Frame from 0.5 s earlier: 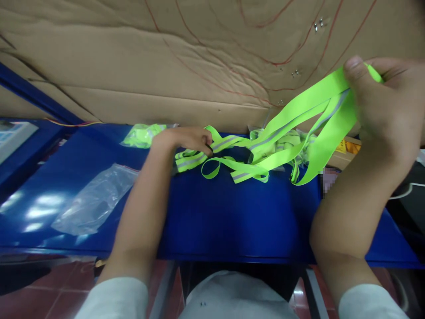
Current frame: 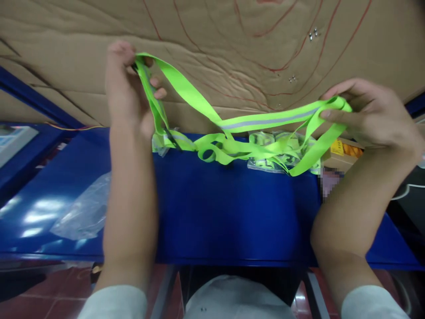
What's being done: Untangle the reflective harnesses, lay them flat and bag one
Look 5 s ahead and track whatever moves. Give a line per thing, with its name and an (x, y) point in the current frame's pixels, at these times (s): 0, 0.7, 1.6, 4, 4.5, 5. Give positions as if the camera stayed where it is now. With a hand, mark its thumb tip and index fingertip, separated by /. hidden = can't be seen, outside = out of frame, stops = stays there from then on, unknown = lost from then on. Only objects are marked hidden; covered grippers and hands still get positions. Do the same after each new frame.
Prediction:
neon green reflective harness with black buckles: (229, 137) (231, 145) (258, 135) (233, 122) (230, 145) (222, 155)
left hand: (140, 56)/(132, 55) (162, 81)/(160, 70) (223, 110)/(230, 107) (212, 105)/(205, 95) (223, 109)/(222, 100) (229, 122)/(218, 112)
right hand: (317, 117)/(319, 100) (305, 118)/(305, 113) (309, 119)/(309, 72) (288, 86)/(273, 81) (249, 126)/(267, 136) (234, 137)/(233, 142)

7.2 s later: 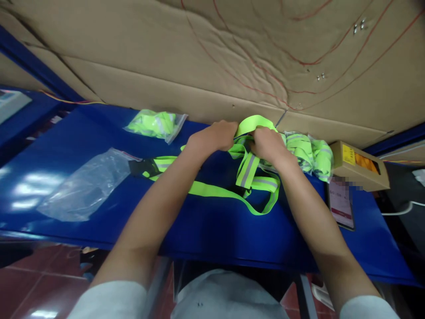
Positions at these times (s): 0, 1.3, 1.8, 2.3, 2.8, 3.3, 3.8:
neon green reflective harness with black buckles: (246, 167) (231, 142) (249, 154) (252, 157) (245, 156) (250, 152) (240, 120)
left hand: (228, 140)/(237, 134) (235, 80)/(228, 46) unknown
right hand: (253, 142)/(249, 140) (258, 119)/(249, 116) (264, 114)/(269, 96) unknown

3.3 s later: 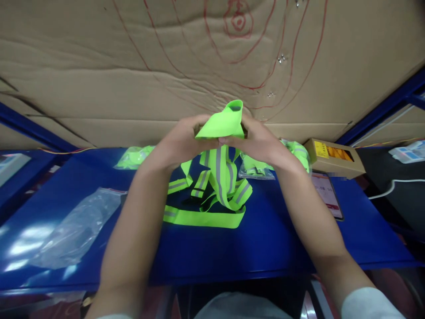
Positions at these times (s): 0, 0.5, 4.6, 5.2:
neon green reflective harness with black buckles: (220, 168) (196, 147) (208, 184) (215, 191)
left hand: (229, 144)/(224, 131) (185, 98)/(168, 87) (189, 138)/(191, 121) (220, 232)/(216, 212)
right hand: (219, 139)/(217, 120) (233, 159)/(225, 151) (260, 190)/(248, 183) (246, 225)/(233, 225)

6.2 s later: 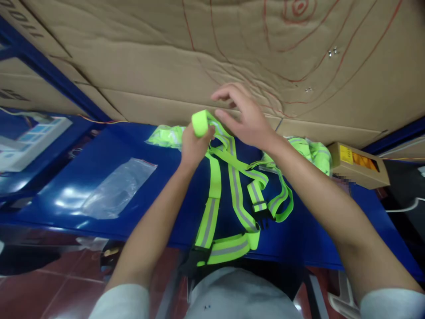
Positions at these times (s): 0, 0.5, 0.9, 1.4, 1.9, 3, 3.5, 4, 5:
neon green reflective harness with black buckles: (232, 182) (233, 174) (232, 174) (238, 180) (236, 181) (235, 157) (231, 154) (230, 154) (242, 150)
left hand: (216, 127)/(210, 128) (194, 122)/(179, 122) (199, 127)/(196, 127) (218, 149)/(222, 147) (213, 150)/(213, 145) (208, 116)/(204, 102) (210, 115)/(204, 88) (226, 108)/(195, 78) (235, 115)/(237, 118)
right hand: (221, 115)/(213, 107) (238, 148)/(234, 148) (231, 150)/(227, 142) (248, 141)/(244, 142) (223, 146)/(228, 144) (253, 116)/(248, 111) (223, 131)/(229, 115) (231, 107)/(241, 91) (245, 105)/(246, 114)

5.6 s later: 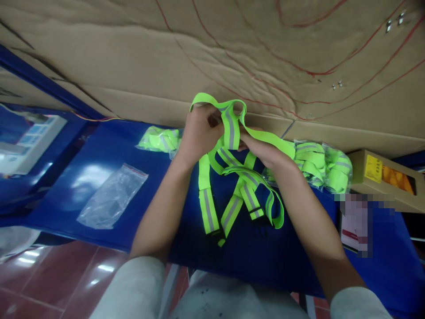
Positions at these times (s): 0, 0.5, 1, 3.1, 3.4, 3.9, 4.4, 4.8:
neon green reflective harness with black buckles: (234, 167) (239, 167) (242, 169) (236, 180) (241, 176) stops
left hand: (228, 123)/(223, 125) (237, 130)/(243, 122) (243, 121)/(244, 131) (238, 116)/(241, 123) (242, 132)/(243, 134) (246, 142)/(242, 132) (241, 150)/(238, 140) (241, 139)/(236, 134)
right hand: (227, 129)/(230, 138) (238, 133)/(251, 134) (250, 112)/(250, 120) (242, 163)/(251, 166) (260, 112)/(253, 133) (250, 118)/(242, 107) (240, 128)/(235, 120) (251, 120)/(240, 118)

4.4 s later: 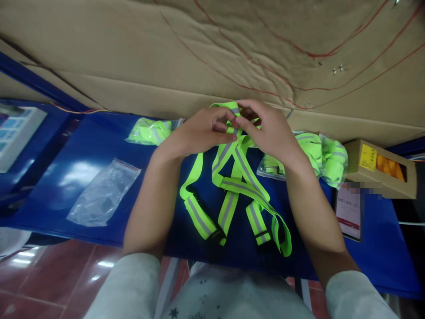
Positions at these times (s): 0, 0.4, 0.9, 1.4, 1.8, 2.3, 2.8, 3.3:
neon green reflective harness with black buckles: (238, 167) (238, 165) (239, 162) (237, 160) (231, 160) (228, 160) (230, 164) (231, 173)
left hand: (237, 140)/(235, 130) (237, 130)/(232, 125) (243, 119)/(242, 113) (240, 109)/(247, 100) (230, 114)/(234, 73) (209, 93)/(205, 89) (210, 117)/(204, 130) (251, 231)/(255, 205)
right hand: (236, 117)/(230, 109) (248, 108)/(236, 106) (244, 116)/(231, 91) (239, 116)/(221, 89) (228, 134)/(236, 75) (243, 121)/(241, 108) (246, 110)/(241, 111) (245, 115)/(249, 115)

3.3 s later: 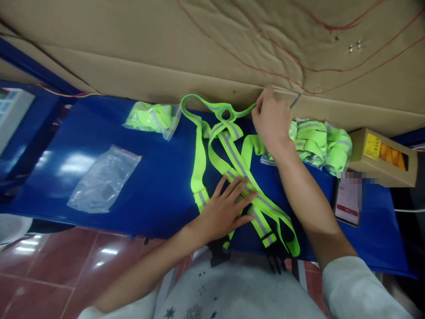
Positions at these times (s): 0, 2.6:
neon green reflective harness with black buckles: (234, 161) (236, 170)
left hand: (254, 217)/(257, 192) (200, 183)/(197, 171)

